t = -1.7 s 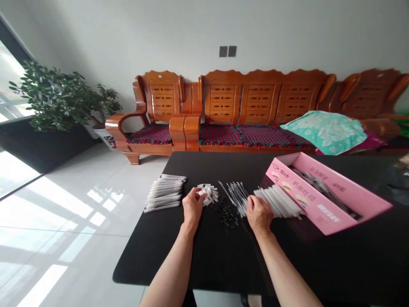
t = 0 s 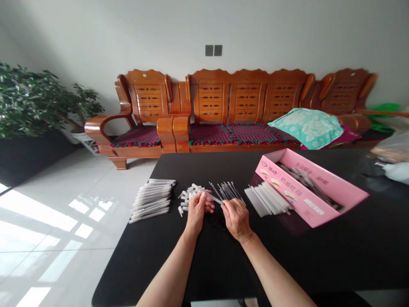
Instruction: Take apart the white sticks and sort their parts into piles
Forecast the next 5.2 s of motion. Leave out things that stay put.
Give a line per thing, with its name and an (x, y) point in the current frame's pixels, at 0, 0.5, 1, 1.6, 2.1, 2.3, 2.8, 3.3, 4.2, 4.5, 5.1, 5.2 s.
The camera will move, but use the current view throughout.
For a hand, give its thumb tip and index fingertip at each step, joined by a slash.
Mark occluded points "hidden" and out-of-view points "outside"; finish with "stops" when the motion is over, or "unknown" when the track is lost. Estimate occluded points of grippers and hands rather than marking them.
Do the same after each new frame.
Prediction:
white pen barrel: (210, 197) (206, 198) (205, 198) (205, 198) (205, 198) (205, 198) (205, 198) (205, 198) (187, 193) (190, 194) (177, 194) (179, 194)
thin pen refill: hidden hidden hidden hidden hidden hidden hidden hidden hidden hidden (236, 193) (243, 188)
left hand: (206, 193)/(211, 195) (204, 191)/(207, 195) (202, 192)/(206, 195) (202, 191)/(205, 195) (202, 191)/(205, 195) (202, 191)/(205, 195) (202, 192)/(205, 195) (202, 192)/(205, 195) (191, 190)/(194, 193) (194, 190)/(197, 193) (178, 189)/(182, 191) (181, 189)/(184, 192)
right hand: (224, 206)/(221, 206) (220, 208)/(221, 214) (218, 208)/(219, 212) (219, 208)/(218, 210) (219, 207)/(218, 209) (219, 208)/(218, 209) (218, 208)/(218, 208) (219, 208)/(218, 209) (221, 211)/(220, 212) (219, 210)/(219, 211) (239, 199)/(237, 202) (251, 197)/(249, 200)

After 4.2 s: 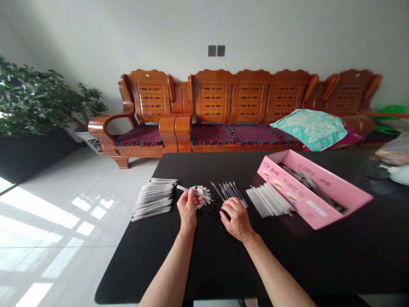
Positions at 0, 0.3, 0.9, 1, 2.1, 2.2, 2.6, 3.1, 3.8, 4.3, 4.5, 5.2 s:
white pen barrel: (190, 192) (192, 193) (180, 193) (182, 193) (211, 200) (211, 201) (212, 202) (213, 203) (212, 204) (240, 203) (256, 196) (262, 198)
thin pen refill: hidden hidden (239, 193) (245, 188) hidden hidden hidden hidden hidden hidden hidden hidden
left hand: (194, 189)/(197, 192) (197, 189)/(199, 193) (180, 188)/(185, 191) (183, 189)/(187, 191) (206, 194)/(208, 192) (206, 194)/(208, 195) (208, 195)/(211, 196) (207, 194)/(210, 195) (204, 195)/(207, 196) (201, 191)/(204, 191) (202, 192)/(202, 192) (196, 193)/(194, 189)
right hand: (223, 210)/(222, 212) (222, 210)/(221, 211) (241, 199)/(239, 202) (253, 198)/(252, 201) (222, 209)/(220, 212) (221, 210)/(219, 212) (219, 211)/(217, 214) (220, 209)/(218, 211) (217, 208)/(213, 215) (239, 205)/(237, 203) (253, 197)/(252, 195) (260, 198)/(260, 200)

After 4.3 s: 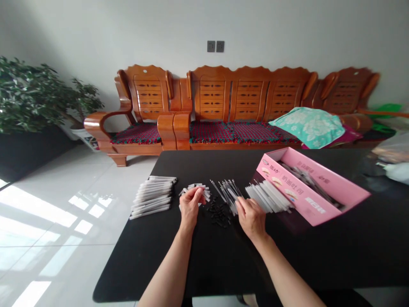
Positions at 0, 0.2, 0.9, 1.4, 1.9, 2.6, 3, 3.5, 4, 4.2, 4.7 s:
white pen barrel: (239, 201) (255, 194) (261, 196) hidden hidden hidden hidden hidden hidden hidden hidden
white pen barrel: hidden hidden hidden hidden hidden hidden (152, 209) (155, 206) (209, 198) (214, 200) (213, 198)
left hand: (200, 189)/(203, 189) (201, 190)/(201, 190) (195, 191)/(193, 187) (200, 203)/(196, 190) (199, 199)/(195, 187) (161, 209)/(161, 199) (162, 208)/(165, 203) (167, 202)/(170, 199) (213, 198)/(218, 197) (217, 200)/(221, 197) (209, 192)/(213, 194)
right hand: (238, 202)/(236, 201) (252, 195)/(251, 193) (259, 196)/(258, 198) (262, 197)/(260, 200) (261, 197)/(260, 201) (261, 197)/(260, 198) (261, 197)/(259, 199) (244, 200)/(242, 198) (229, 206)/(226, 204) (229, 207)/(226, 210) (227, 208)/(223, 206)

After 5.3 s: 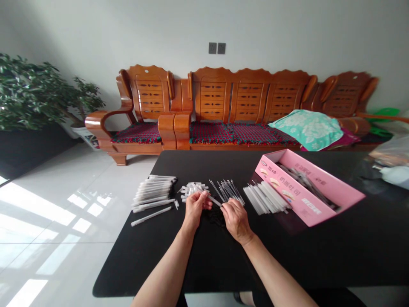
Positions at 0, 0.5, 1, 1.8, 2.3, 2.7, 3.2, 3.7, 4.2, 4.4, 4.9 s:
white pen barrel: (210, 199) (210, 198) (210, 199) (210, 198) (210, 198) (210, 198) (210, 198) (203, 195) (196, 193) (196, 193) (207, 196)
left hand: (208, 191)/(210, 196) (209, 191)/(210, 195) (208, 191)/(210, 195) (208, 191)/(209, 195) (208, 191)/(209, 196) (208, 192)/(209, 196) (208, 192)/(209, 196) (203, 189)/(205, 193) (200, 189)/(202, 192) (200, 189)/(202, 192) (206, 191)/(208, 194)
right hand: (224, 208)/(222, 212) (223, 207)/(221, 211) (223, 208)/(221, 209) (222, 208)/(221, 207) (223, 208)/(221, 209) (222, 208)/(222, 209) (222, 207)/(222, 209) (223, 207)/(222, 210) (234, 201)/(233, 203) (232, 202)/(232, 206) (223, 208)/(220, 205)

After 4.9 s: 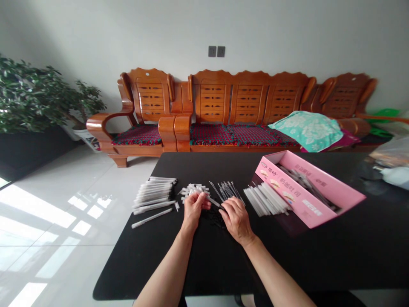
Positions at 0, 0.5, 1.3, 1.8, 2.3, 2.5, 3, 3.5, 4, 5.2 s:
white pen barrel: (207, 198) (186, 190) (213, 200) (215, 205) (215, 204) (215, 204) (217, 206) (217, 205) (211, 204) (260, 193)
left hand: (206, 192)/(208, 196) (192, 188)/(195, 190) (208, 195)/(211, 192) (212, 197)/(213, 200) (211, 195)/(208, 204) (210, 194)/(205, 205) (213, 198)/(216, 201) (211, 194)/(215, 200) (204, 194)/(209, 198) (204, 197)/(201, 194)
right hand: (223, 209)/(220, 207) (240, 202)/(239, 207) (223, 210)/(220, 206) (223, 211)/(224, 218) (221, 211)/(225, 218) (220, 211)/(224, 219) (222, 210)/(222, 213) (221, 211)/(223, 218) (216, 207)/(216, 215) (255, 193)/(256, 192)

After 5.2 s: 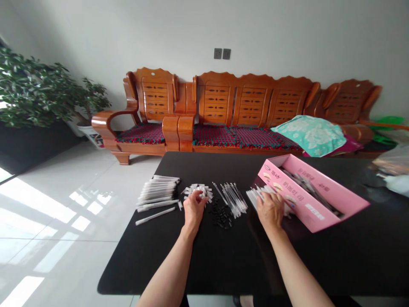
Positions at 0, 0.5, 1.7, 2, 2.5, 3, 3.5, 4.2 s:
white pen with black tip: (155, 215) (156, 215) (208, 195) (216, 197) (214, 195) stops
left hand: (208, 197)/(205, 194) (180, 199)/(181, 196) (216, 194)/(221, 194) (220, 198)/(224, 194) (210, 189)/(212, 191) stops
right hand: (259, 195)/(259, 195) (244, 198)/(242, 198) (235, 202)/(232, 196) (229, 203)/(227, 205) (226, 205)/(223, 203) stops

